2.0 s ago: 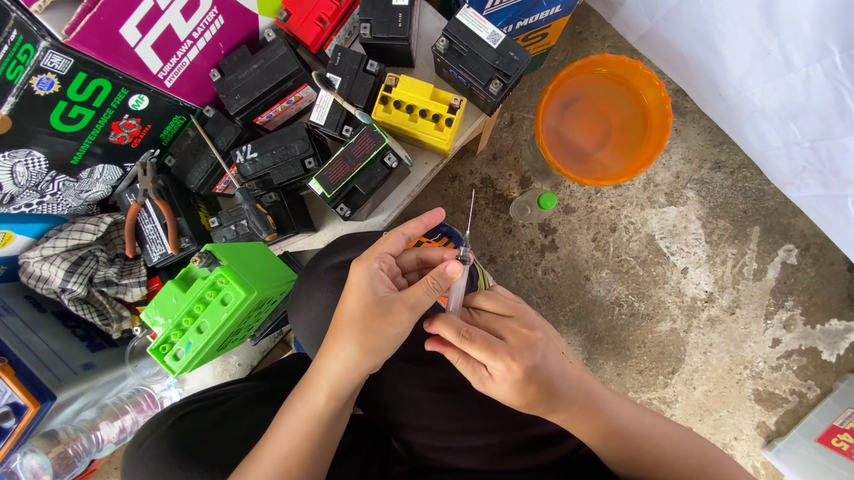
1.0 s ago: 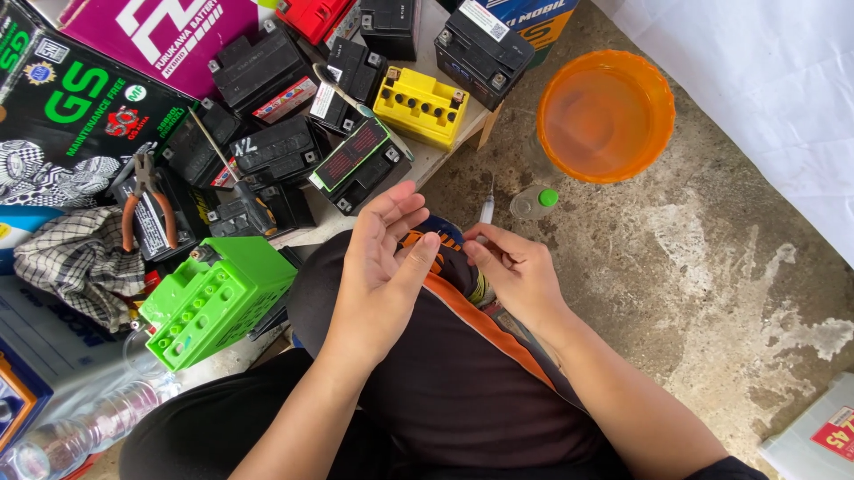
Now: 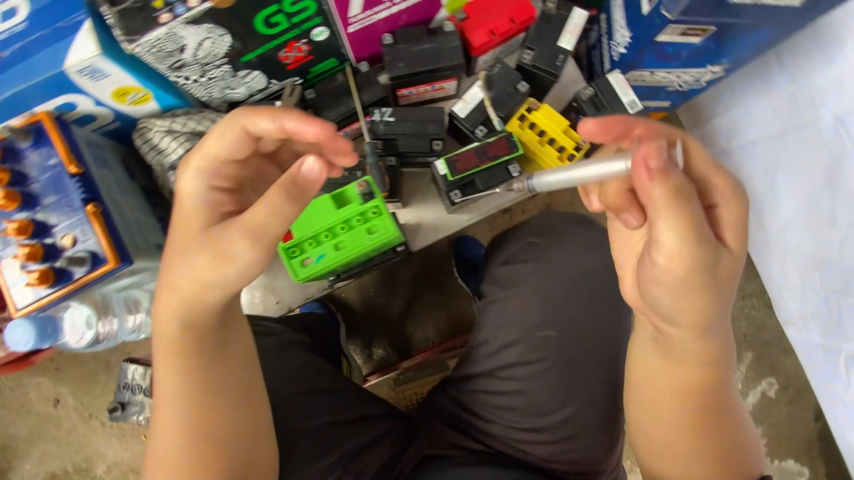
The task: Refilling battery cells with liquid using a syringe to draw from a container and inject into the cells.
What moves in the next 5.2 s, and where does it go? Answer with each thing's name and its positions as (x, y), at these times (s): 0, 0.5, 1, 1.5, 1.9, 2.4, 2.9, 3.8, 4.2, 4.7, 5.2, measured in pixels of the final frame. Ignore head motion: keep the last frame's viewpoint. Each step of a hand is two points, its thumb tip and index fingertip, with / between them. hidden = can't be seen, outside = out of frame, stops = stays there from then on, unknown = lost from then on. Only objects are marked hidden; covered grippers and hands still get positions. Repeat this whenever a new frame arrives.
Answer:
clear plastic syringe with needle: (584, 172) (321, 165) (332, 173) (335, 177) (357, 169) (352, 166) (354, 158) (344, 169) (339, 175) (336, 162) (326, 168)
left hand: (319, 167)/(325, 138) (288, 158)/(289, 100) (269, 148)/(265, 93) (287, 157)/(286, 103) (299, 151)/(302, 100) (329, 187)/(336, 115) (352, 188)/(363, 126) (319, 149)/(372, 127) (324, 161)/(364, 141) (324, 150)/(344, 153) (320, 143)/(336, 136)
right hand: (650, 147)/(589, 126) (312, 123)/(295, 148) (324, 137)/(310, 158) (333, 150)/(316, 163) (355, 142)/(340, 160) (341, 174)/(332, 170) (342, 160)/(327, 141) (348, 153)/(329, 123) (340, 150)/(328, 136) (340, 139)/(328, 128) (329, 141)/(318, 138)

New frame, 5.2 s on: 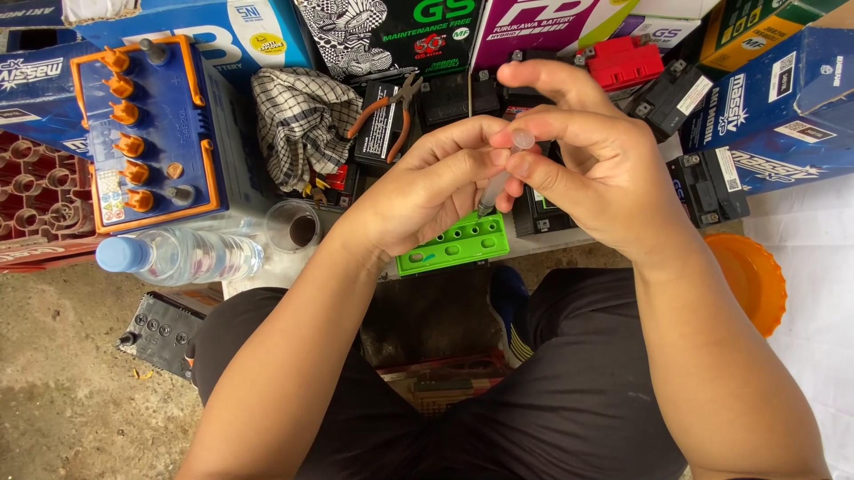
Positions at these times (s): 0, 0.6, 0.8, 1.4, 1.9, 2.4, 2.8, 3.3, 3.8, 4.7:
clear plastic syringe with needle: (499, 180) (510, 173) (511, 169) (505, 168) (511, 162) (510, 162) (505, 163) (510, 156) (508, 156) (501, 149)
left hand: (508, 156)/(524, 153) (510, 158)/(526, 159) (510, 157)/(527, 157) (507, 150)/(538, 133) (504, 152)/(525, 155) (501, 152)/(524, 158) (500, 152)/(520, 157) (502, 149)/(525, 152) (499, 146)/(535, 145) (491, 148)/(534, 107)
right hand: (511, 155)/(500, 149) (522, 140)/(519, 128) (522, 136)/(521, 121) (510, 126)/(486, 130) (524, 104)/(513, 143) (523, 103)/(506, 130) (521, 105)/(500, 118) (529, 84)/(490, 101) (526, 84)/(495, 121) (525, 63)/(488, 104)

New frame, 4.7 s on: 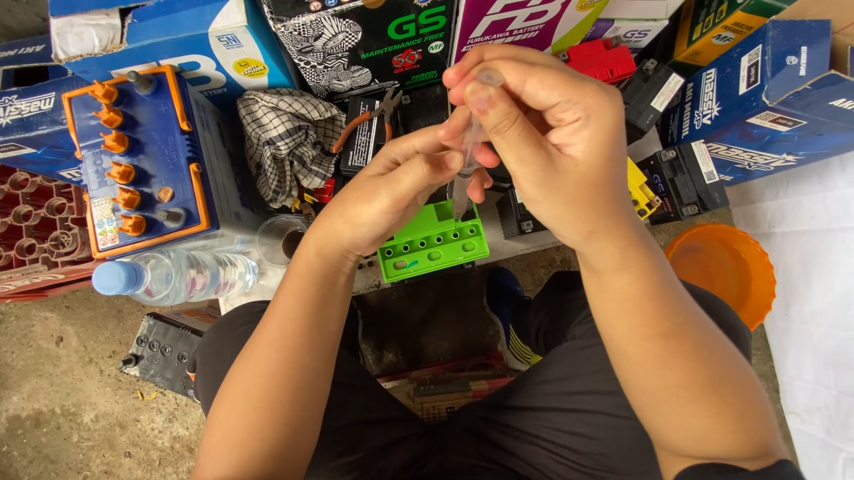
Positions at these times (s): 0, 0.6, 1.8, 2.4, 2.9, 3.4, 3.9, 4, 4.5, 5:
clear plastic syringe with needle: (468, 160) (475, 171) (469, 173) (467, 173) (473, 166) (472, 170) (468, 170) (469, 170) (472, 177) (450, 172)
left hand: (460, 159)/(500, 118) (462, 174)/(493, 183) (464, 175)/(493, 181) (462, 171)/(488, 180) (452, 155)/(501, 175) (463, 166)/(494, 176) (460, 162)/(484, 176) (461, 165)/(492, 175) (466, 173)/(496, 180) (447, 190)/(472, 181)
right hand: (477, 82)/(450, 120) (475, 104)/(463, 166) (478, 103)/(460, 153) (479, 99)/(457, 152) (486, 95)/(466, 140) (486, 96)/(462, 141) (478, 94)/(456, 148) (477, 96)/(456, 135) (474, 122)/(460, 120) (507, 183)/(501, 118)

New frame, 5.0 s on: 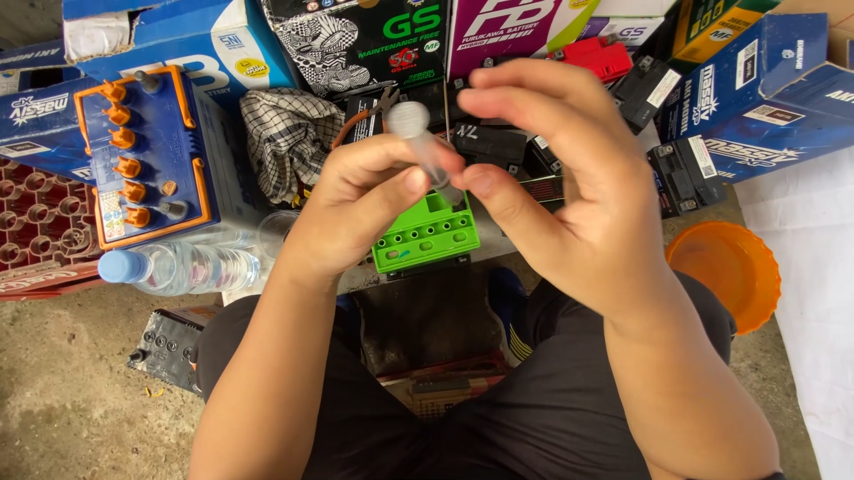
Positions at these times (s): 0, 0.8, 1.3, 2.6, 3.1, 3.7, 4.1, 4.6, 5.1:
clear plastic syringe with needle: (430, 159) (743, 362) (793, 385) (714, 341) (707, 341) (704, 340) (711, 339) (711, 338) (720, 340)
left hand: (426, 175)/(453, 168) (716, 356)/(756, 347) (752, 360)/(806, 379) (761, 318)/(772, 305) (764, 318)/(768, 307) (764, 318)/(767, 306) (763, 317)/(766, 305) (763, 316)/(766, 305) (698, 292)/(698, 282)
right hand: (475, 162)/(470, 100) (779, 438)/(748, 291) (809, 435)/(777, 330) (690, 334)/(704, 314) (690, 333)/(699, 315) (690, 331)/(696, 315) (693, 331)/(698, 315) (693, 332)/(696, 317) (702, 333)/(694, 321)

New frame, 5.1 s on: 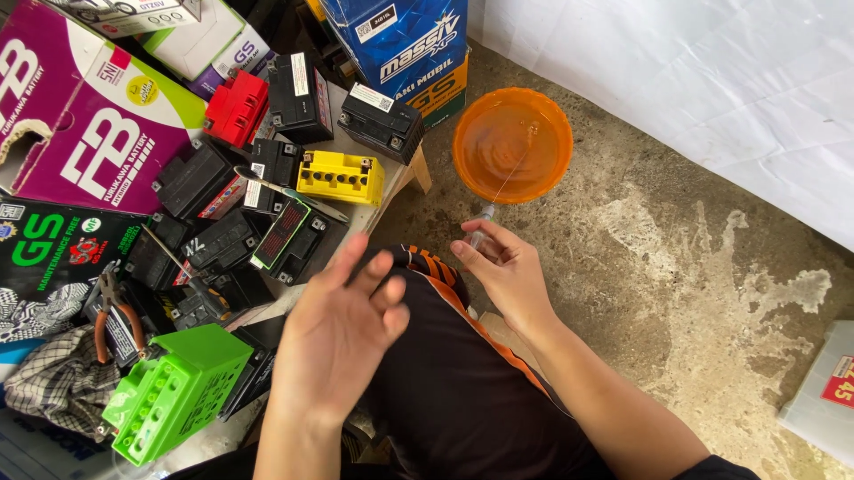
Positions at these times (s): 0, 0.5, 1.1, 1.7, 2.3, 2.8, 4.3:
clear plastic syringe with needle: (480, 232) (468, 234) (478, 220) (409, 257) (229, 354) (46, 396) (56, 378)
left hand: (348, 261)/(359, 244) (276, 257)/(315, 262) (287, 304)/(306, 304) (326, 289)/(326, 284) (33, 391)/(5, 392) outside (80, 395)/(26, 345)
right hand: (455, 244)/(457, 231) (447, 247)/(447, 231) (465, 239)/(460, 232) (448, 276)/(429, 276) (257, 366)/(241, 356) (18, 375)/(36, 374) (38, 398)/(7, 382)

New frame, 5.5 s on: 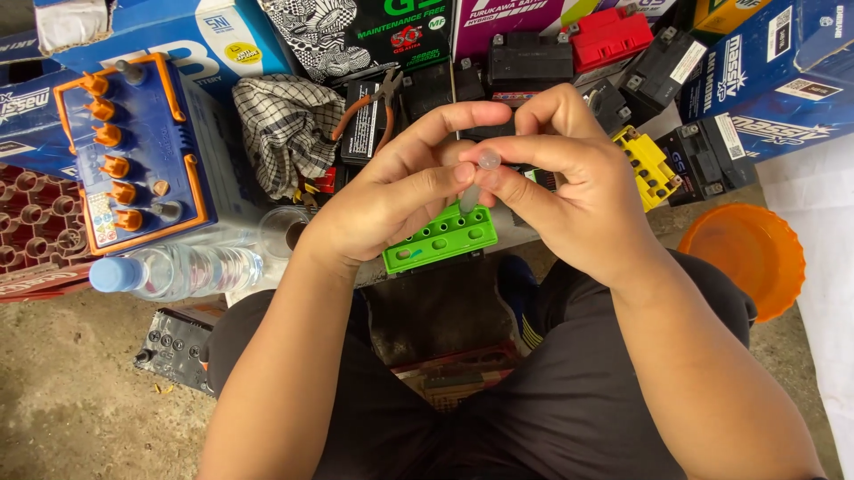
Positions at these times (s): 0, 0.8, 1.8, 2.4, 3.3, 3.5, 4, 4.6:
left hand: (470, 171)/(502, 112) (479, 171)/(507, 154) (474, 177)/(495, 189) (476, 183)/(500, 185) (470, 184)/(500, 186) (473, 183)/(500, 193) (464, 185)/(491, 129) (463, 177)/(502, 169)
right hand: (483, 172)/(474, 148) (484, 160)/(485, 143) (475, 170)/(468, 170) (489, 142)/(486, 135) (489, 142)/(487, 137) (483, 149)/(480, 144) (474, 154)/(475, 148) (471, 158)/(461, 156)

